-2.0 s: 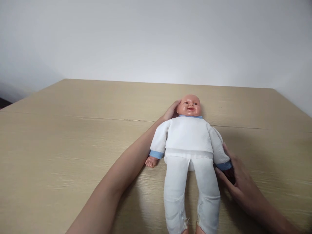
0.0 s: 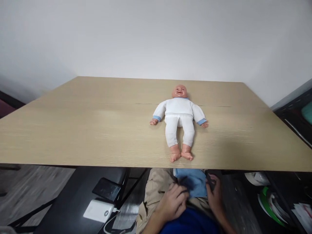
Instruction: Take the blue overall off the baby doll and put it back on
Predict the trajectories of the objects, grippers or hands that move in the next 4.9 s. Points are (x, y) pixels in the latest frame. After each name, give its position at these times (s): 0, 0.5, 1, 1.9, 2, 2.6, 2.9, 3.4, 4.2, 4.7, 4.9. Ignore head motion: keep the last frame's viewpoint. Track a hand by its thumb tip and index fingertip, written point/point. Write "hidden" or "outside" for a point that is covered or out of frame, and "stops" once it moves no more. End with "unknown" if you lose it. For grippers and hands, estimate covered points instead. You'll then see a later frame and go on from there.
blue fleece overall: (192, 182) (193, 184) (196, 184) (183, 115) (184, 117) (181, 119) (182, 112) (179, 119) (182, 116) (184, 114) (187, 114)
left hand: (185, 203)/(190, 198) (185, 189)/(186, 175) (183, 167)/(183, 148) (192, 106)/(187, 103) (189, 108)/(187, 102) (179, 112)/(180, 108) (179, 112)/(179, 109) (175, 124)/(183, 118) (169, 118)/(164, 115) (168, 132)/(174, 126) (176, 124)/(177, 120)
right hand: (208, 180)/(210, 178) (198, 177)/(196, 176) (209, 196)/(204, 191) (189, 124)/(184, 108) (189, 122)/(190, 111) (196, 126)/(192, 119) (195, 123)/(190, 110) (191, 127)/(188, 123) (196, 125)/(193, 124) (200, 126)/(192, 122) (197, 122)/(184, 116)

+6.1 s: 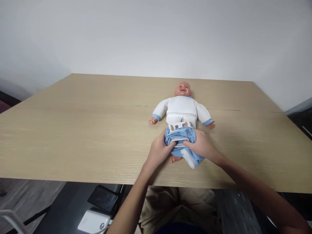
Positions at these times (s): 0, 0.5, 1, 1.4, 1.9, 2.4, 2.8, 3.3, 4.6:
blue fleece overall: (183, 142) (179, 157) (177, 157) (177, 147) (179, 145) (184, 147) (183, 150) (187, 149) (192, 146)
left hand: (174, 141)/(174, 135) (171, 160)/(170, 152) (171, 159)/(170, 152) (166, 147)/(166, 142) (166, 143)/(166, 138) (184, 140)/(183, 122) (188, 144)/(189, 141) (191, 149)/(191, 140) (183, 155)/(188, 150)
right hand: (184, 141)/(184, 137) (182, 156)/(186, 156) (180, 157)/(179, 150) (181, 152)/(180, 145) unknown

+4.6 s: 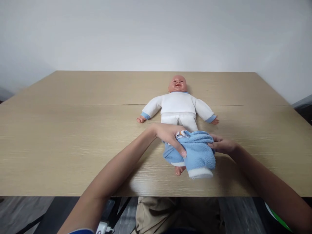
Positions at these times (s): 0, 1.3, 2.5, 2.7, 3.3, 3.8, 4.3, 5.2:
blue fleece overall: (192, 151) (191, 148) (192, 163) (190, 162) (193, 150) (187, 151) (182, 139) (178, 132)
left hand: (181, 164)/(187, 156) (190, 155)/(188, 151) (190, 163)/(193, 147) (189, 163)/(192, 146) (188, 154)/(193, 140) (177, 162)/(179, 142) (168, 137)/(165, 133) unknown
right hand: (208, 148)/(200, 147) (201, 141)/(198, 135) (201, 167)/(204, 159) (199, 166)/(201, 155) (203, 153)/(207, 142) (203, 156)/(202, 146) (195, 123)/(193, 126) (191, 116)/(194, 121)

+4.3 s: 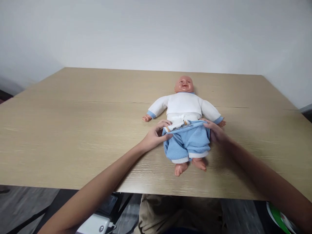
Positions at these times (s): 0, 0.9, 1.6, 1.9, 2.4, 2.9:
blue fleece overall: (187, 138) (183, 131) (182, 133) (182, 137) stops
right hand: (202, 123)/(199, 126) (198, 116)/(199, 121) (189, 116)/(195, 118) (192, 117)/(194, 121) (198, 115)/(197, 115) (195, 116)/(196, 118)

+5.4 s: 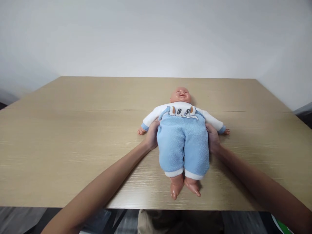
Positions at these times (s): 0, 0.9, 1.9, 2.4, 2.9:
left hand: (165, 121)/(161, 124) (164, 119)/(164, 123) (163, 114)/(162, 120) (160, 115)/(159, 116) (159, 116)/(160, 117)

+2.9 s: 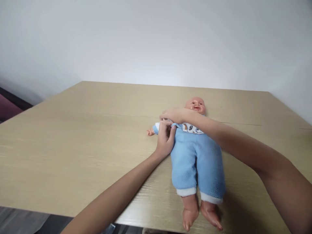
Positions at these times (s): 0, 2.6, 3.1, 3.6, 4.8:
right hand: (159, 115)/(163, 114) (188, 115)/(189, 118) (188, 114)/(190, 117) (189, 114)/(191, 116) (188, 121)/(194, 121)

